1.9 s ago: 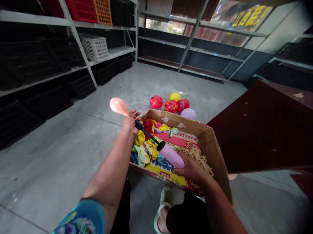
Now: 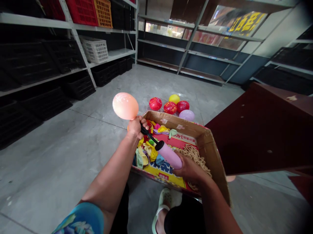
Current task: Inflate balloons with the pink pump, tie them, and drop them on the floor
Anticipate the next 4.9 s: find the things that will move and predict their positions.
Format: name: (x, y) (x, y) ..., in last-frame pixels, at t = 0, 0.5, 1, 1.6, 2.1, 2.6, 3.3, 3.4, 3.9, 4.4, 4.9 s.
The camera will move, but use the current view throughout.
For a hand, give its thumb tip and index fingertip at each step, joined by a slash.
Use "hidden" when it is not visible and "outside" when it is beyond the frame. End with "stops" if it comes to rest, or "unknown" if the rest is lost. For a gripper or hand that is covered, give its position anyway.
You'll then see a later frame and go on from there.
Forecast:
peach balloon: (125, 106) (126, 107) (122, 104) (134, 105) (125, 106) (140, 106) (124, 100) (131, 103) (129, 105) (134, 104) (120, 102)
pink hand pump: (165, 150) (165, 151) (165, 151) (167, 148) (179, 158) (174, 152) (178, 158) (171, 156) (170, 155) (168, 151) (172, 156)
left hand: (144, 121)/(139, 120) (145, 122)/(141, 122) (143, 120)/(138, 119) (153, 121)/(149, 125) (143, 118)/(140, 121) (158, 124)/(156, 128) (147, 119)/(142, 122) (153, 122)/(147, 125) (151, 121)/(145, 124) (155, 123)/(148, 125) (146, 118)/(141, 121)
right hand: (175, 171)/(171, 160) (175, 170)/(170, 158) (176, 173)/(170, 160) (175, 167)/(173, 152) (194, 181)/(185, 163) (182, 174)/(178, 158) (188, 182)/(179, 162) (180, 177)/(174, 159) (179, 176)/(174, 165) unknown

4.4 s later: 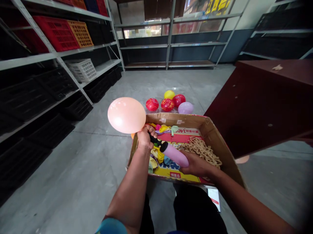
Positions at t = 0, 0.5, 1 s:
peach balloon: (127, 115) (113, 116) (129, 112)
pink hand pump: (170, 151) (175, 155) (167, 148)
left hand: (151, 128)/(146, 131) (142, 125)/(138, 128) (150, 125)/(147, 130)

